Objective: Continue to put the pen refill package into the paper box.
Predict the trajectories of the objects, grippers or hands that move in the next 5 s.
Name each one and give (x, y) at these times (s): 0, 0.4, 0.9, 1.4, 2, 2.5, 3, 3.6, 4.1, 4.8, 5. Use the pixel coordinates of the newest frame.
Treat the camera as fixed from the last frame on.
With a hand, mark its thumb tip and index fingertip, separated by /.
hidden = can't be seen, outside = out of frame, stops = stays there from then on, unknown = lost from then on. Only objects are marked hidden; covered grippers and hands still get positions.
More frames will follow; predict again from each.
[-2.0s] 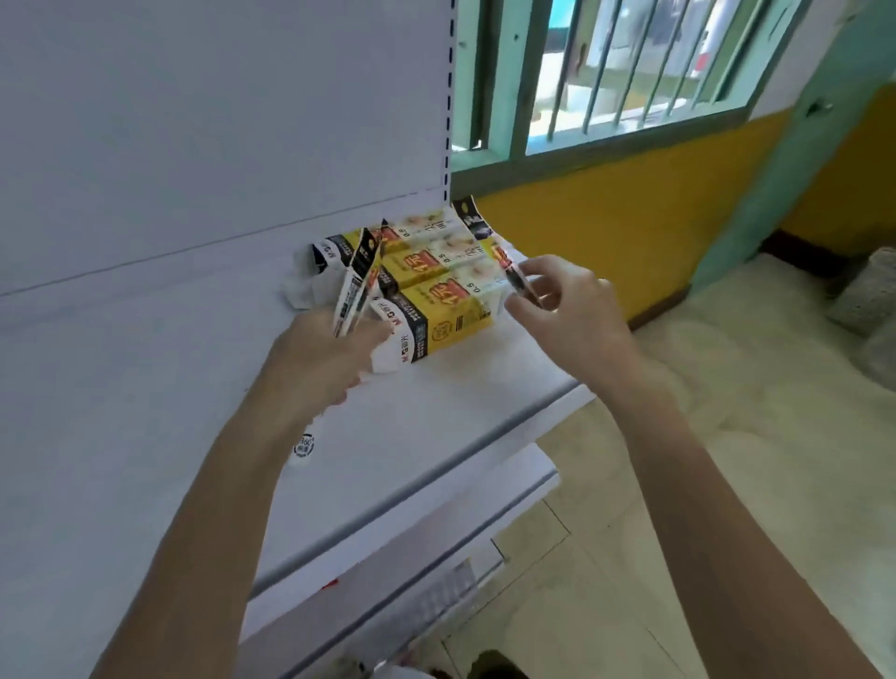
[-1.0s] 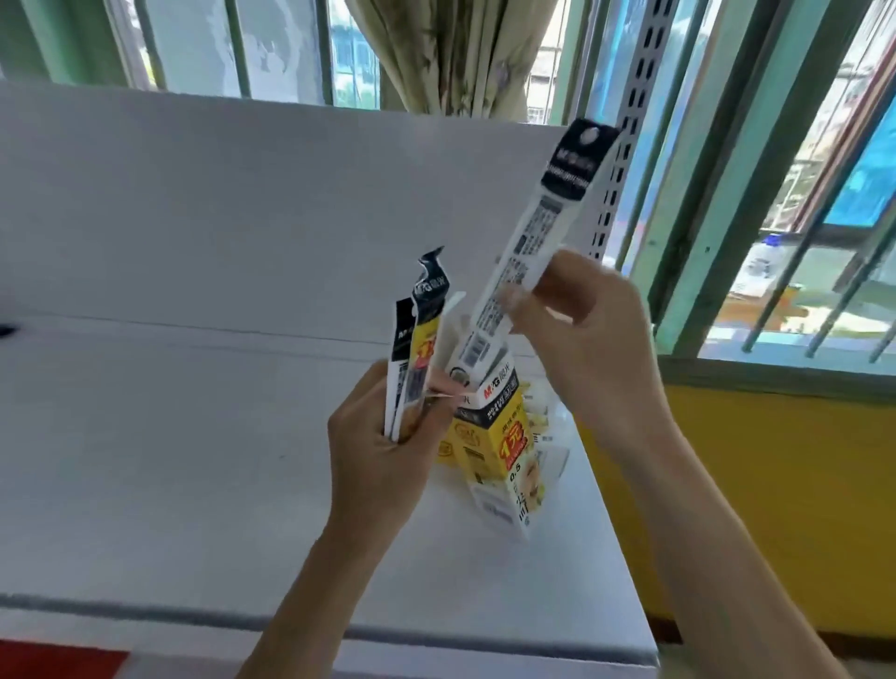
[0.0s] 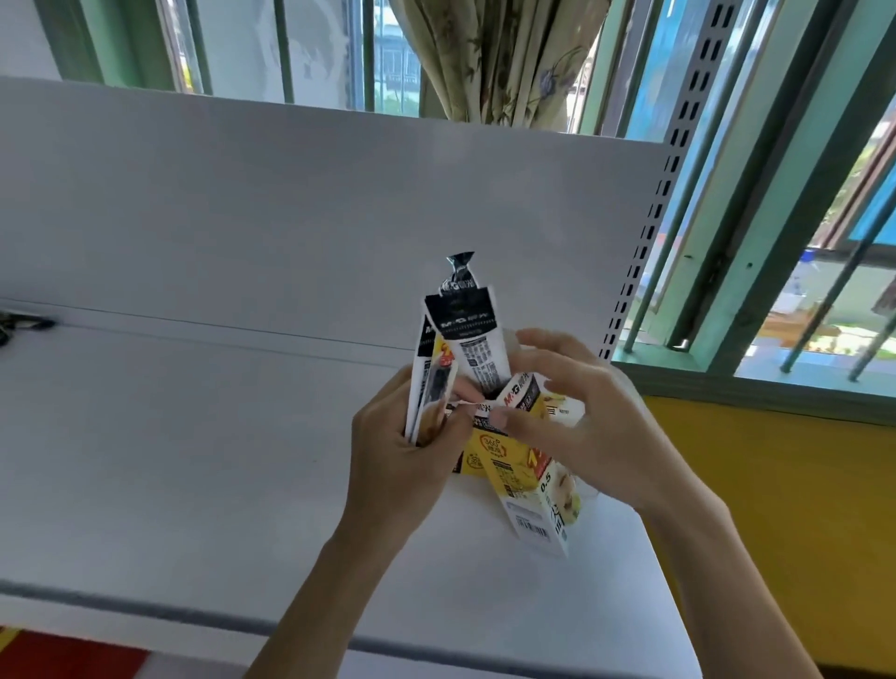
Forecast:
yellow and white paper box: (525, 469) (521, 471) (530, 471) (524, 469) (487, 471) (483, 464) (487, 461) (485, 462) (486, 566) hidden hidden
single pen refill package: (479, 357) (491, 313) (487, 360) (508, 388) hidden hidden hidden hidden hidden hidden hidden
bunch of pen refill packages: (434, 367) (434, 363) (454, 360) (308, 322) (255, 341) (390, 379) (405, 406) (416, 444) hidden hidden hidden
left hand: (478, 400)/(498, 394) (475, 400)/(497, 391) (497, 394)/(511, 397) (361, 350)/(414, 357) (348, 329)/(371, 336) (390, 336)/(390, 347) (421, 376)/(402, 359) (405, 430)/(398, 417) (150, 663)/(158, 613) outside outside
right hand: (477, 414)/(475, 360) (486, 343)/(471, 369) (490, 363)/(491, 376) (511, 394)/(502, 346) (458, 427)/(460, 367) (446, 445)/(454, 385) (436, 516)/(457, 380) (443, 494)/(449, 402) (273, 562)/(239, 513) outside outside

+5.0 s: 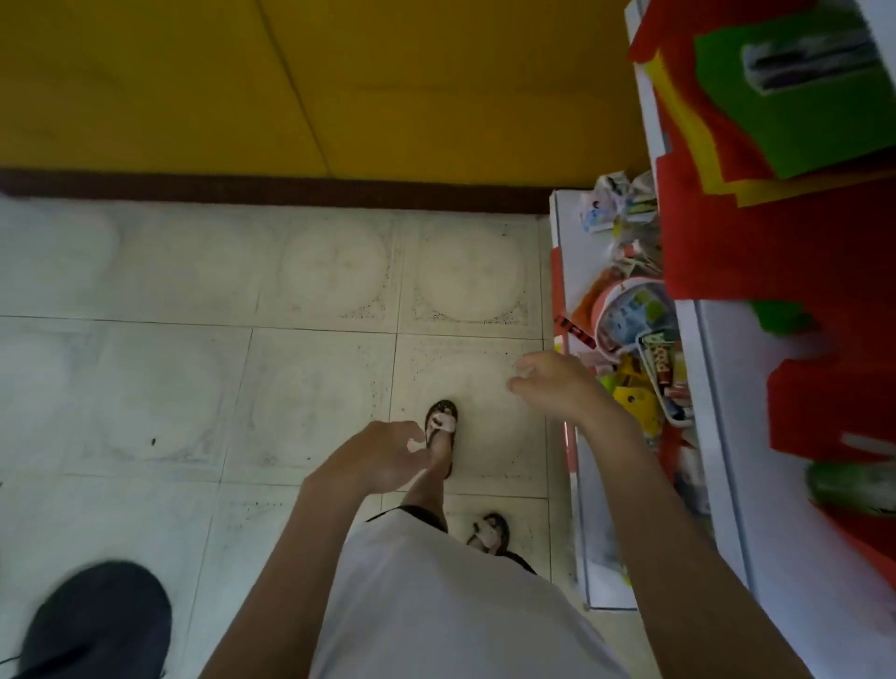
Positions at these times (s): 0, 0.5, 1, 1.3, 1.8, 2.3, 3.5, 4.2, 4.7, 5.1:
left hand: (437, 446)/(429, 436) (437, 207)/(430, 209) (447, 94)/(441, 106) (463, 59)/(457, 72) outside outside outside outside outside outside
right hand: (505, 377)/(513, 358) (500, 255)/(503, 251) (515, 100)/(518, 107) (539, 31)/(547, 38) outside outside outside outside outside outside

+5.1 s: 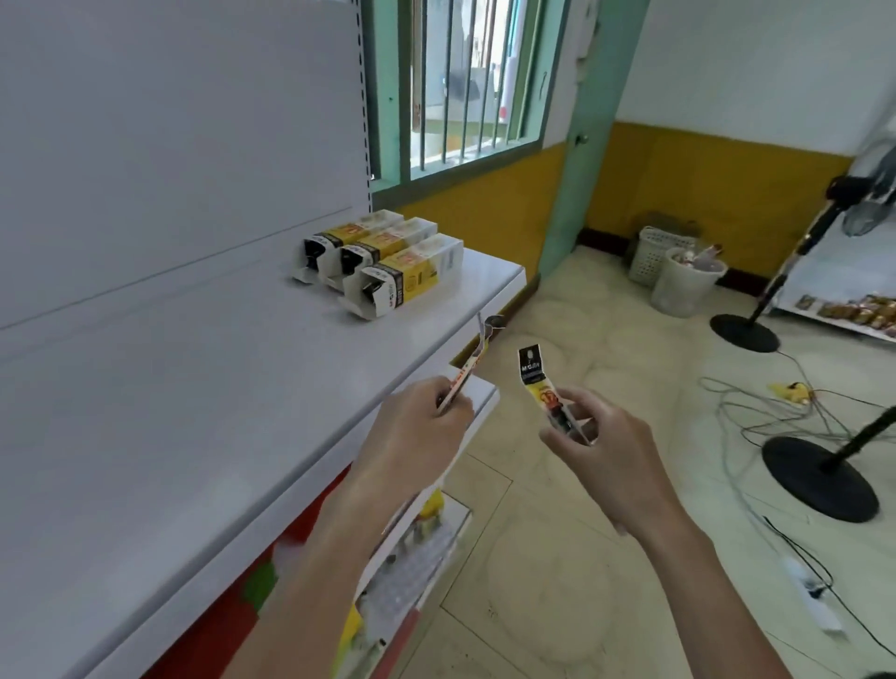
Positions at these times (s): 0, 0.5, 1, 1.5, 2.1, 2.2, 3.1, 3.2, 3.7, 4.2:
yellow and white paper box: (409, 274) (409, 274) (409, 274) (426, 239) (463, 203) (465, 203) (488, 196) (485, 197) (490, 195) (495, 190)
single pen refill package: (554, 406) (528, 262) (428, 202) (418, 141) (465, 121) (466, 137) hidden hidden hidden hidden
bunch of pen refill packages: (465, 372) (465, 256) (323, 245) (342, 245) (411, 164) (412, 166) (486, 90) (475, 101) (444, 137) (445, 140)
left hand: (458, 389)/(458, 411) (459, 265)/(454, 285) (344, 251)/(337, 261) (347, 236)/(357, 244) (415, 153)/(429, 167) (416, 153)/(429, 169) (480, 79)/(497, 85) (482, 92)/(484, 97) (474, 134)/(450, 147) (460, 141)/(462, 132)
right hand: (542, 424)/(542, 385) (523, 271)/(520, 254) (418, 205)/(408, 190) (412, 126)/(404, 117) (466, 141)/(469, 138) (489, 133)/(455, 133) (481, 182)/(449, 164) (474, 186)/(443, 166) (464, 178)/(445, 167) (465, 177)/(443, 165)

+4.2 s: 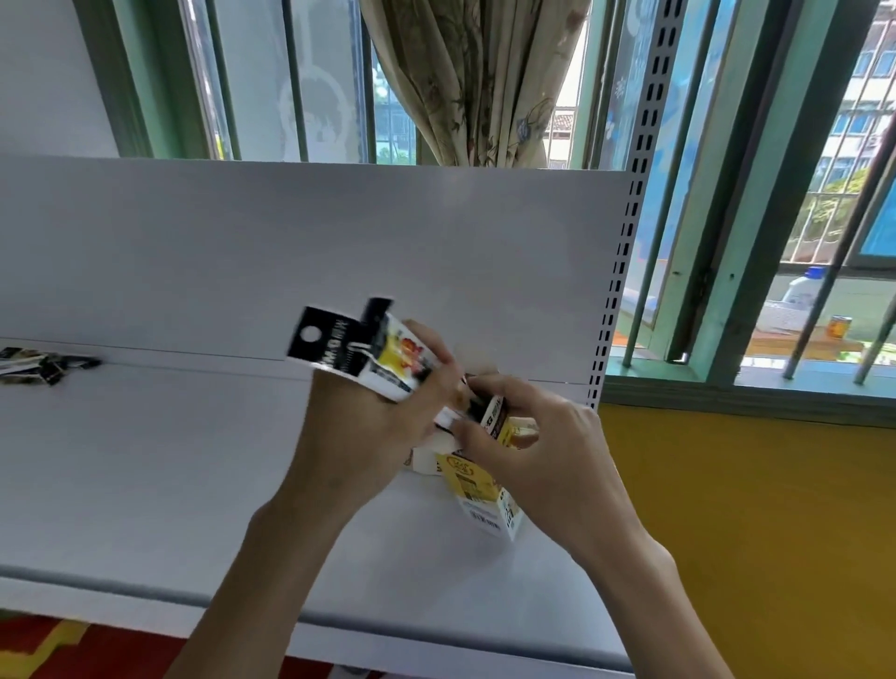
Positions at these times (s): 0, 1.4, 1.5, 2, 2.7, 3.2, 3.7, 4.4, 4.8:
yellow and white paper box: (480, 476) (479, 463) (487, 486) (516, 495) stops
left hand: (464, 368)/(451, 357) (422, 452)/(410, 440) (429, 491)/(425, 466) outside/(162, 635) unknown
right hand: (451, 423)/(448, 390) (469, 500)/(479, 420) (481, 505)/(484, 434) (204, 637)/(201, 576) outside outside outside outside outside

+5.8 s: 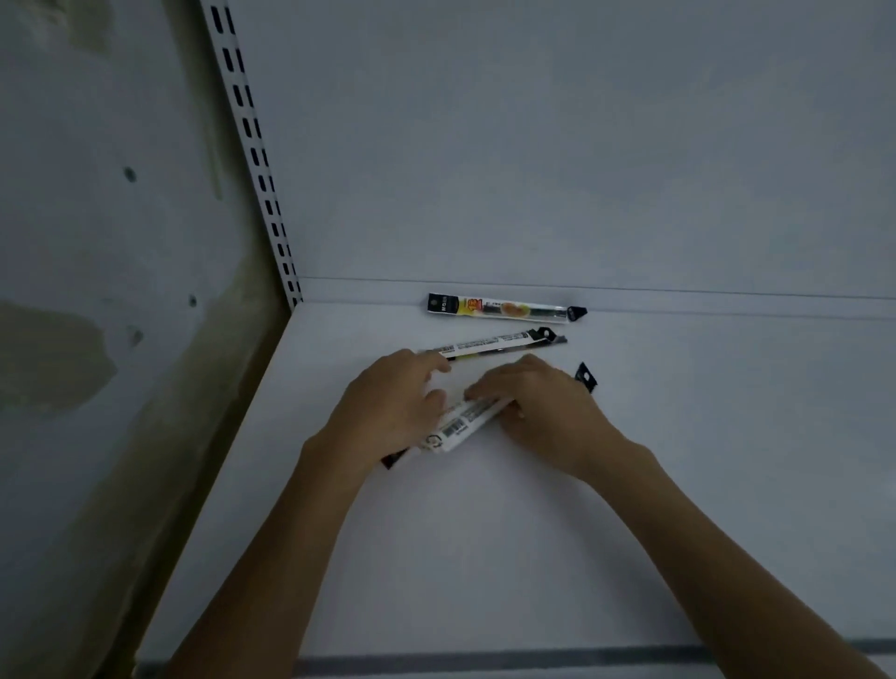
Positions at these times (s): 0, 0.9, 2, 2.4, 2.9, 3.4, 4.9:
single pen refill package: (473, 417) (626, 412) outside outside outside outside outside
bunch of pen refill packages: hidden (509, 388) outside outside outside outside outside
left hand: (444, 387)/(451, 360) (483, 382)/(478, 376) outside/(843, 553) outside outside outside outside
right hand: (507, 403)/(459, 382) (615, 389)/(608, 364) outside outside outside outside outside

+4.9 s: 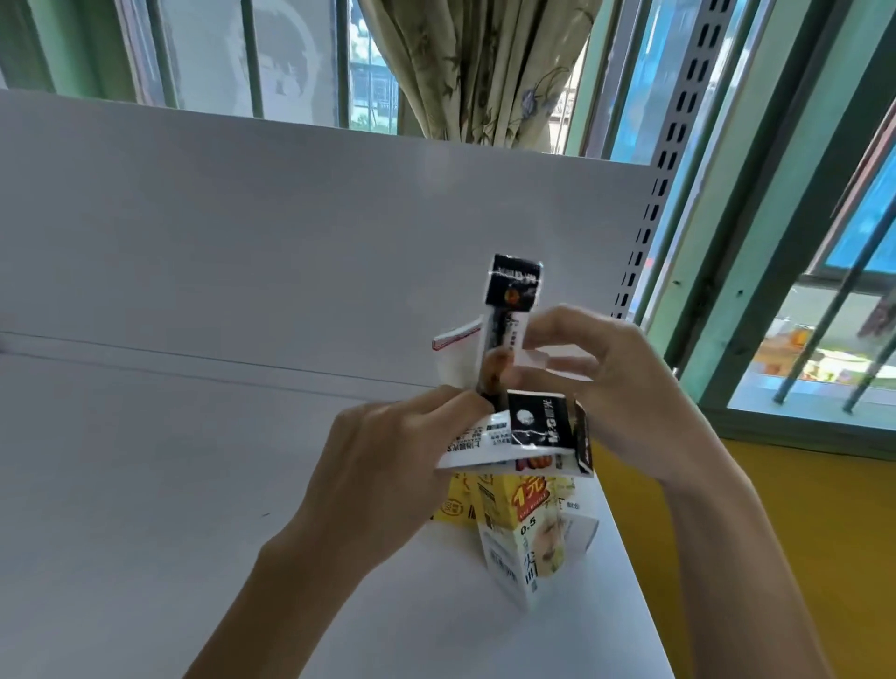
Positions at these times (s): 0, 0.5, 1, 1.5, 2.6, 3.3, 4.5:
yellow and white paper box: (521, 518) (548, 538) (543, 534) (552, 539) (564, 515) (558, 520) outside
single pen refill package: (504, 333) (531, 340) (541, 344) (562, 375) hidden hidden hidden
bunch of pen refill packages: (507, 438) (565, 472) (531, 440) (541, 438) (586, 383) (564, 420) hidden
left hand: (469, 439)/(495, 421) (525, 495)/(549, 455) (502, 455)/(545, 409) (543, 450)/(570, 413) (572, 459)/(576, 432) (555, 449)/(544, 429) outside
right hand: (486, 376)/(494, 345) (491, 337)/(506, 330) (523, 379)/(511, 364) (543, 480)/(524, 403) (572, 380)/(577, 349) (579, 382)/(545, 423) outside

